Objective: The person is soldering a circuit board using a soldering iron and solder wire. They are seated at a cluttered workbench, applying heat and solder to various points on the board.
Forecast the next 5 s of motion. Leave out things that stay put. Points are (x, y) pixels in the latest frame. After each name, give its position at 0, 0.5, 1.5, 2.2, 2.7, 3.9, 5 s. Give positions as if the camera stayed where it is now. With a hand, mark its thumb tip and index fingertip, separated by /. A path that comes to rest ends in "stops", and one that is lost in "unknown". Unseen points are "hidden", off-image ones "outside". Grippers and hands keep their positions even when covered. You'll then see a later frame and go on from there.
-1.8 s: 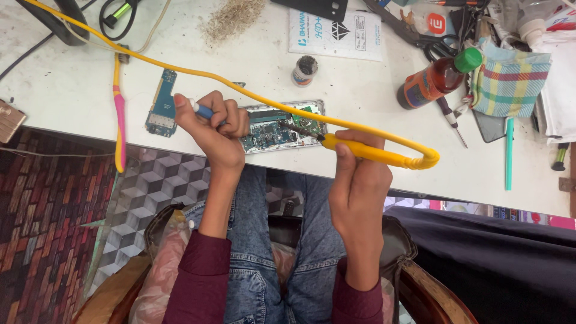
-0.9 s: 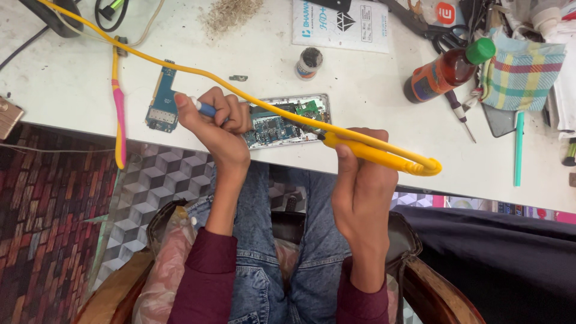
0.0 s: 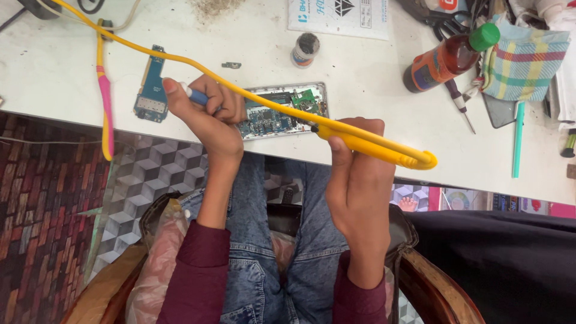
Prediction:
yellow soldering iron: (355, 142) (355, 139) (356, 136) (358, 134) (361, 137) (363, 135) (348, 116)
right hand: (338, 138)/(337, 128) (339, 132)/(337, 120) (344, 130)/(341, 122) (346, 129)/(341, 119) (345, 130)/(344, 120) (349, 130)/(345, 119) (338, 115)/(342, 92)

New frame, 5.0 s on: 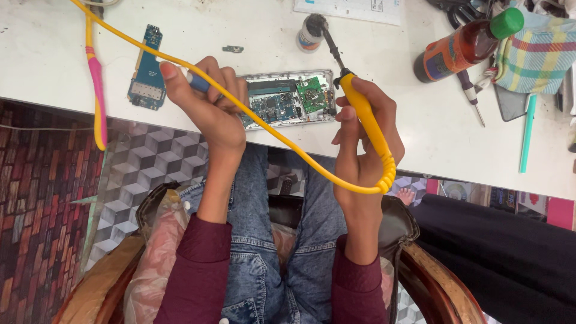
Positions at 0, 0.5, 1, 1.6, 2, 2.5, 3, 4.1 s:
yellow soldering iron: (360, 106) (380, 121) (375, 132) (366, 134) (365, 132) (364, 133) (362, 134) (364, 127)
left hand: (158, 71)/(207, 105) (154, 71)/(206, 104) (148, 70)/(205, 104) (153, 77)/(205, 105) (152, 74)/(205, 104) (152, 78)/(204, 104) (147, 70)/(203, 104) (148, 72)/(203, 103)
right hand: (348, 104)/(353, 79) (368, 118)/(369, 105) (362, 125)/(358, 117) (354, 126)/(348, 121) (353, 124)/(346, 120) (351, 125)/(346, 121) (349, 124)/(343, 125) (347, 114)/(343, 124)

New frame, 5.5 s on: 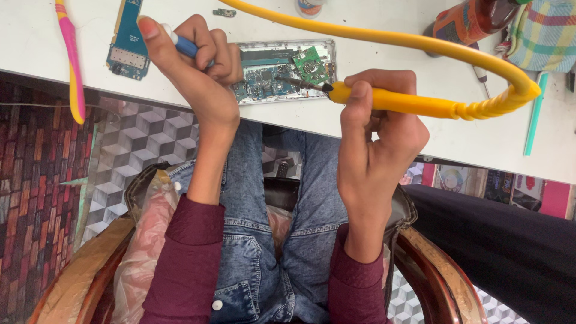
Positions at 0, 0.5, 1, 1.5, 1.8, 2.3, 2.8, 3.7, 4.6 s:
blue screwdriver with white cap: (185, 47) (186, 48) (188, 48) (186, 49) (186, 59) (189, 61) (189, 58) (195, 38) (235, 48)
left hand: (139, 39)/(196, 74) (139, 39)/(196, 74) (142, 44)/(197, 76) (141, 42)/(198, 76) (135, 39)/(195, 82) (141, 52)/(195, 88) (144, 52)/(196, 85) (154, 28)/(204, 65) (218, 17)/(237, 27)

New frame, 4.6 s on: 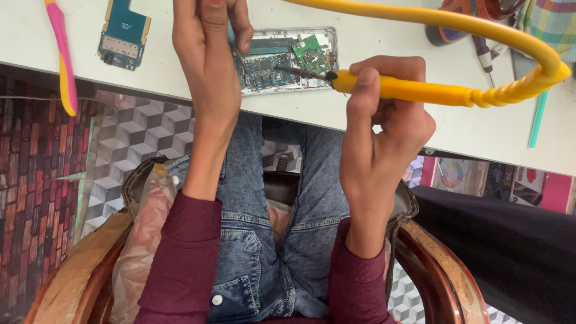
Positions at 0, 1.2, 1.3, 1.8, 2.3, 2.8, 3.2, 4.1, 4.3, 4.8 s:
yellow soldering iron: (383, 86) (385, 85) (385, 85) (376, 91) (379, 91) (381, 92) (381, 94) (377, 95) stops
blue screwdriver with white cap: (230, 34) hidden hidden (212, 5) (213, 9) hidden hidden hidden hidden hidden
left hand: outside/(233, 12) (219, 6)/outside (220, 6)/outside (228, 3)/outside (228, 3)/outside (230, 2)/(229, 6) (232, 6)/(228, 7) (231, 8)/(228, 9) (233, 7)/(231, 16) (232, 10)/(230, 15)
right hand: (371, 71)/(363, 75) (372, 69)/(364, 78) (372, 69)/(364, 78) (364, 76)/(352, 82) (367, 79)/(355, 82) (367, 83)/(355, 84) (364, 89)/(355, 84) (361, 90)/(350, 83) (361, 85)/(352, 81) (356, 91)/(351, 91)

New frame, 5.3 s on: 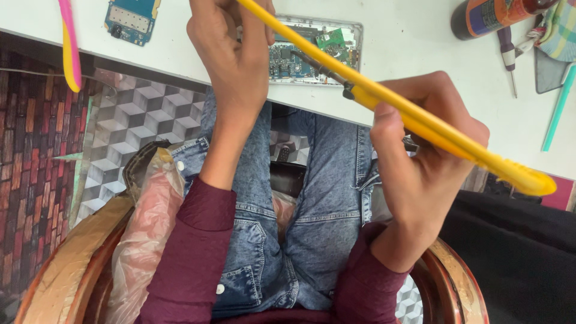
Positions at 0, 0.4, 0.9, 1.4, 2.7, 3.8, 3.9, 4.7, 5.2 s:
yellow soldering iron: (403, 117) (395, 132) (399, 132) (394, 140) (387, 144) (397, 152) (398, 152) (405, 151) (407, 151)
left hand: outside/(252, 4) outside/(252, 18) outside/(253, 17) outside/(255, 30) (255, 3)/(258, 34) (255, 16)/(246, 24) (254, 22)/(246, 24) (256, 22)/(230, 21) (256, 25)/(230, 24)
right hand: (383, 98)/(382, 97) (370, 112)/(370, 97) (382, 114)/(376, 99) (376, 122)/(369, 108) (359, 121)/(356, 105) (369, 132)/(363, 112) (369, 132)/(364, 113) (374, 123)/(369, 111) (378, 127)/(374, 111)

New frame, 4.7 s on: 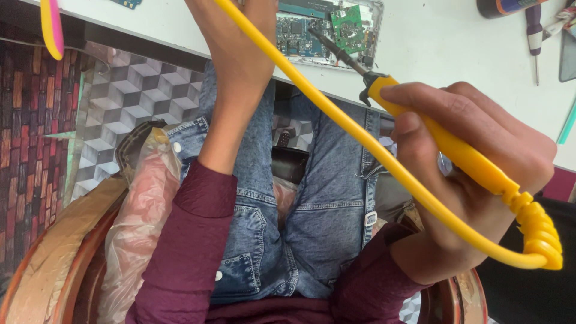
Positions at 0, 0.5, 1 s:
right hand: (399, 101)/(394, 88) (405, 106)/(400, 88) (408, 96)/(405, 83)

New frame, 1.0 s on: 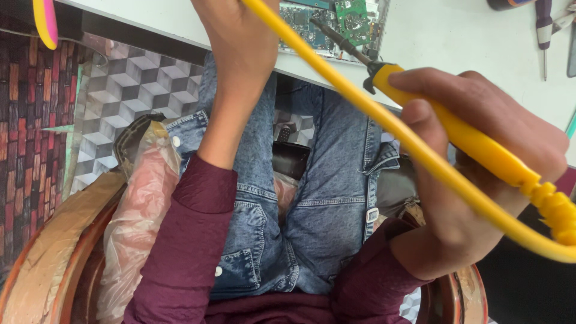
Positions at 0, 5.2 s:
yellow soldering iron: (445, 124) (448, 11)
right hand: (411, 90)/(408, 77) (470, 0)/(435, 26)

